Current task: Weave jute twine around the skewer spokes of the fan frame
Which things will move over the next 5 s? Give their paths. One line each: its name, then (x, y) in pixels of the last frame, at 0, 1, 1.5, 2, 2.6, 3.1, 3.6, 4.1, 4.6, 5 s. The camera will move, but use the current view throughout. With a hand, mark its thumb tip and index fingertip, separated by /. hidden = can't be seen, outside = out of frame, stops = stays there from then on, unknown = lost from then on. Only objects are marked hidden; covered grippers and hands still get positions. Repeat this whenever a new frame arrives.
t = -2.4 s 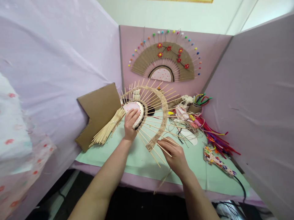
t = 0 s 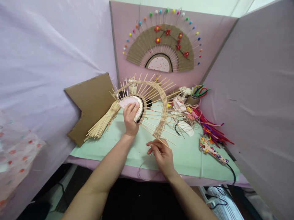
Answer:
wooden skewer fan frame: (144, 107) (165, 80) (151, 92) (141, 94) (146, 98) (146, 99) (146, 100) (152, 103) (150, 104) (149, 105)
jute twine strand: (143, 164) (162, 146) (159, 146) (165, 144) (171, 143) (172, 143) (176, 146) (174, 146) (176, 139) (175, 139)
left hand: (139, 112)/(139, 104) (154, 111)/(164, 102) (149, 109)/(146, 106) (141, 109)/(139, 104) (144, 110)/(142, 106) (143, 110)/(142, 106) (143, 111)/(143, 106) (147, 113)/(147, 109) (145, 113)/(146, 108) (144, 112)/(145, 108)
right hand: (153, 144)/(151, 144) (188, 121)/(190, 112) (180, 120)/(176, 117) (174, 125)/(172, 124) (183, 127)/(185, 128) (186, 131)/(188, 133) (185, 131)/(184, 131) (173, 130)/(173, 131) (189, 127)/(190, 134) (187, 128)/(192, 132)

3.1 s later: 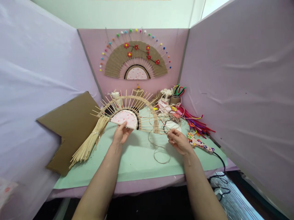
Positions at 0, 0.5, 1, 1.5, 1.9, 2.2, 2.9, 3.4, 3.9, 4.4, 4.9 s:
wooden skewer fan frame: (128, 111) (129, 111) (134, 113) (133, 114) (132, 115) (131, 115) (141, 120) (131, 112) stops
jute twine strand: (158, 147) (163, 149) (161, 150) (161, 143) (161, 143) (161, 143) (157, 140) (161, 139) stops
left hand: (127, 122)/(126, 118) (127, 122)/(127, 117) (131, 124)/(131, 119) (130, 123)/(130, 119) (129, 123)/(129, 118) (129, 123)/(128, 119) (133, 125)/(134, 120) (130, 123)/(129, 118) stops
right hand: (168, 133)/(171, 133) (167, 133)/(168, 133) (157, 134)/(158, 135) (170, 128)/(173, 134) (169, 130)/(174, 133) (170, 130)/(174, 134) (161, 130)/(161, 132) (172, 129)/(173, 128) (165, 127)/(165, 130) (166, 128)/(168, 128) (171, 130)/(176, 127)

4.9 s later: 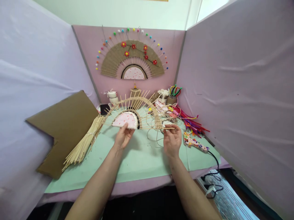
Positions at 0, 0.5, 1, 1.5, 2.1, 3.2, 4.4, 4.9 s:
wooden skewer fan frame: (130, 111) (135, 116) (133, 124) (131, 128) (131, 134) (130, 137) (129, 140) (129, 141)
jute twine strand: (156, 139) (155, 137) (154, 132) (156, 133) (156, 142) (161, 141) (159, 140) (155, 136)
left hand: (128, 124)/(127, 119) (127, 127)/(128, 121) (126, 131)/(127, 126) (139, 137)/(146, 137) (143, 151)/(144, 141) (141, 159)/(143, 145) (139, 170)/(141, 151) (139, 172)/(142, 152)
right hand: (167, 130)/(173, 126) (161, 128)/(159, 131) (155, 129)/(154, 129) (152, 135)/(150, 133) (157, 142)/(158, 143) (166, 140)/(167, 141) (164, 139)/(164, 140) (156, 133)/(158, 135)

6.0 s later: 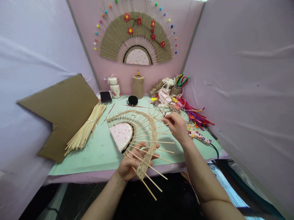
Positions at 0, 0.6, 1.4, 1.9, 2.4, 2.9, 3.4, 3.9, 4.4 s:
wooden skewer fan frame: (133, 131) (135, 130) (135, 132) (144, 133) (145, 133) (145, 134) (140, 143) (132, 143) (128, 145)
jute twine strand: (160, 120) (161, 117) (153, 124) (158, 118) (159, 118) (157, 115) (143, 115) (134, 115) (129, 115)
left hand: (141, 167)/(146, 147) (140, 168)/(146, 146) (146, 168)/(150, 147) (155, 177)/(159, 152) (157, 172)/(161, 155) (160, 169)/(166, 176) (140, 125)/(140, 115) (134, 122)/(134, 113) (127, 125)/(130, 119)
right hand: (163, 119)/(164, 121) (164, 114)/(166, 117) (152, 123)/(152, 123) (159, 116)/(161, 114) (157, 119)/(163, 116) (157, 112)/(159, 115) (145, 116)/(146, 114) (135, 115)/(139, 110) (130, 112)/(136, 106)

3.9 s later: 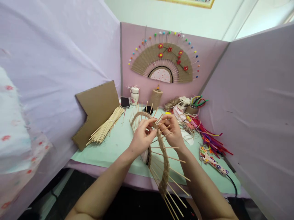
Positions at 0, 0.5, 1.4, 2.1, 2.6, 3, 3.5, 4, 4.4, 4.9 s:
jute twine strand: (158, 123) (156, 122) (158, 125) (166, 128) (162, 127) (162, 126) (160, 129) (160, 130) (160, 131) (157, 131)
left hand: (156, 129)/(158, 121) (151, 131)/(154, 126) (153, 132)/(155, 126) (163, 140)/(158, 127) (164, 140)/(157, 127) (164, 141)/(157, 127) (164, 142)/(157, 128) (159, 137)/(159, 130) (161, 136)/(160, 129) (153, 134)/(158, 127)
right hand: (160, 124)/(163, 120) (158, 120)/(163, 115) (160, 121)/(164, 117) (171, 124)/(175, 121) (166, 125)/(164, 123) (164, 121)/(163, 121) (159, 128)/(160, 129) (157, 129)/(159, 131) (158, 129)/(159, 132) (156, 132)/(157, 136)

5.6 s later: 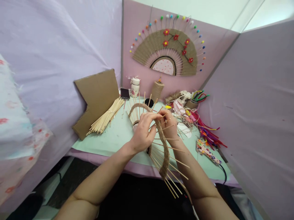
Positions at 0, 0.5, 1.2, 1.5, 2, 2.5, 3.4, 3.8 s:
jute twine strand: (160, 117) (160, 115) (163, 109) (161, 109) (156, 108) (154, 109) (153, 103) (152, 99)
left hand: (153, 126)/(163, 119) (155, 124)/(161, 116) (158, 122)/(159, 121) (157, 126)/(159, 121) (159, 126)/(160, 121) (155, 125)/(151, 114) (150, 123)/(156, 116) (150, 123)/(155, 117)
right hand: (158, 115)/(157, 116) (159, 115)/(160, 117) (168, 109)/(166, 109) (163, 105)/(164, 107) (158, 106)/(159, 107) (155, 106)/(158, 108) (157, 101)/(153, 102) (153, 97)/(155, 96)

